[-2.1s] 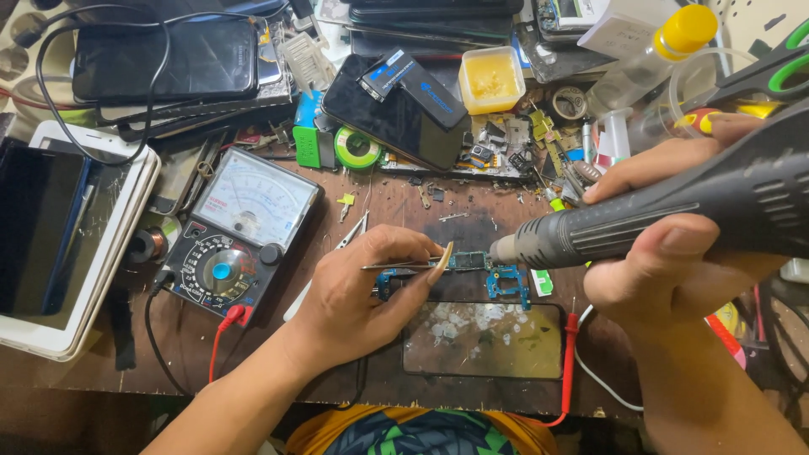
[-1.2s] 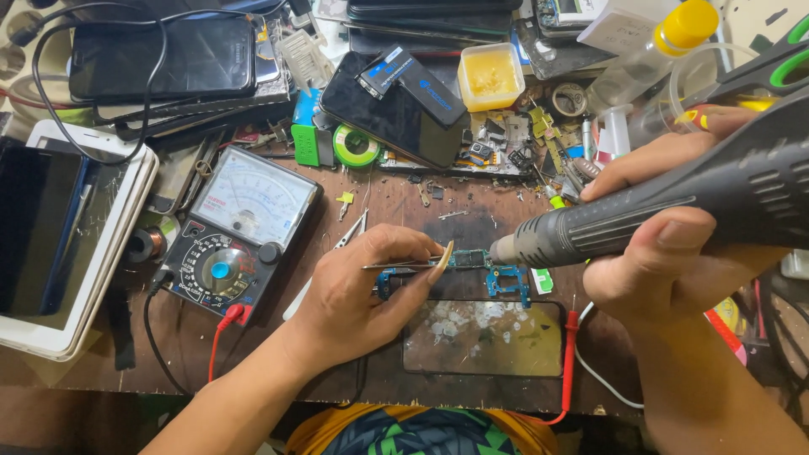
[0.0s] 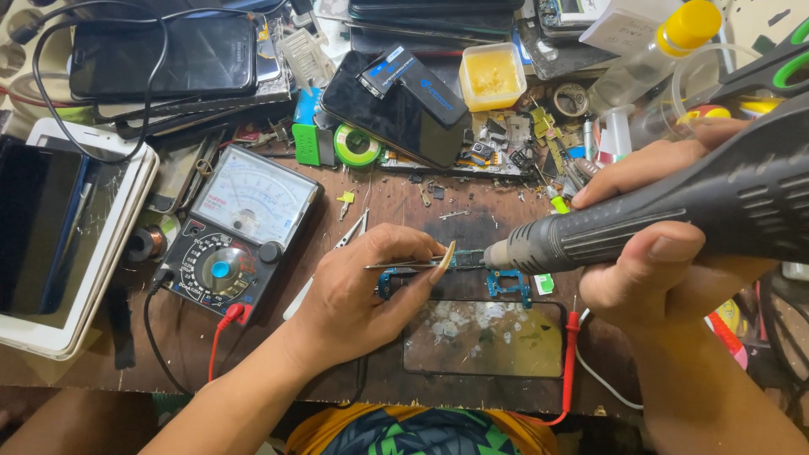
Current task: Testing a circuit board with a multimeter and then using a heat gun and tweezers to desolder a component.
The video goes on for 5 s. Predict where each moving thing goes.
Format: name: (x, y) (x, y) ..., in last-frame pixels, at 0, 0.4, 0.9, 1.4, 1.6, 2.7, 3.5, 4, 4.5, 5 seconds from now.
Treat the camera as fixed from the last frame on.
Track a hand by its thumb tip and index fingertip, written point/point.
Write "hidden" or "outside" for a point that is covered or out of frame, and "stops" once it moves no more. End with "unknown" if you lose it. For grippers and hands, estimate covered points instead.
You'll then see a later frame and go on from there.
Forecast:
right hand: (659, 217)/(758, 140) (659, 204)/(656, 185) (659, 199)/(646, 200) (665, 201)/(636, 200) (663, 196)/(630, 210) (679, 199)/(615, 220) (675, 200)/(630, 207) (673, 197)/(618, 226) (672, 201)/(621, 219) (672, 201)/(617, 218)

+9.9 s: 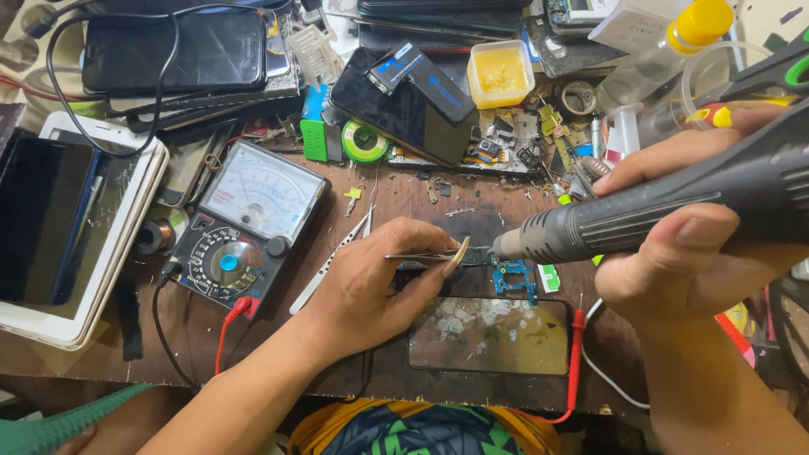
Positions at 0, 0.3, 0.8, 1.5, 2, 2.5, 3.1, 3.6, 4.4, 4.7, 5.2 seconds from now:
right hand: (683, 191)/(635, 212) (687, 194)/(624, 212) (688, 194)/(635, 207) (659, 201)/(658, 179) (661, 203)/(662, 180) (663, 198)/(731, 158) (670, 195)/(631, 216) (663, 192)/(653, 199) (665, 197)/(710, 148) (664, 198)/(736, 126) (667, 196)/(736, 131)

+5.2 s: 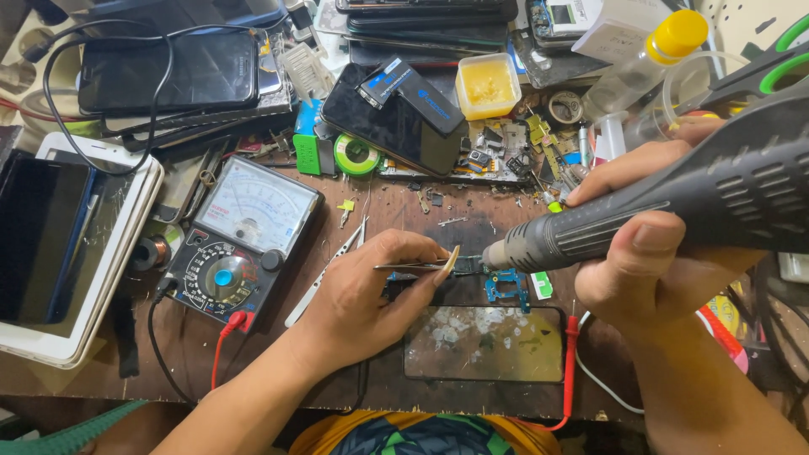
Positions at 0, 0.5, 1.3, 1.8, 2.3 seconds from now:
right hand: (642, 208)/(707, 143) (636, 215)/(702, 153) (644, 214)/(707, 147) (642, 203)/(617, 220) (638, 217)/(690, 175)

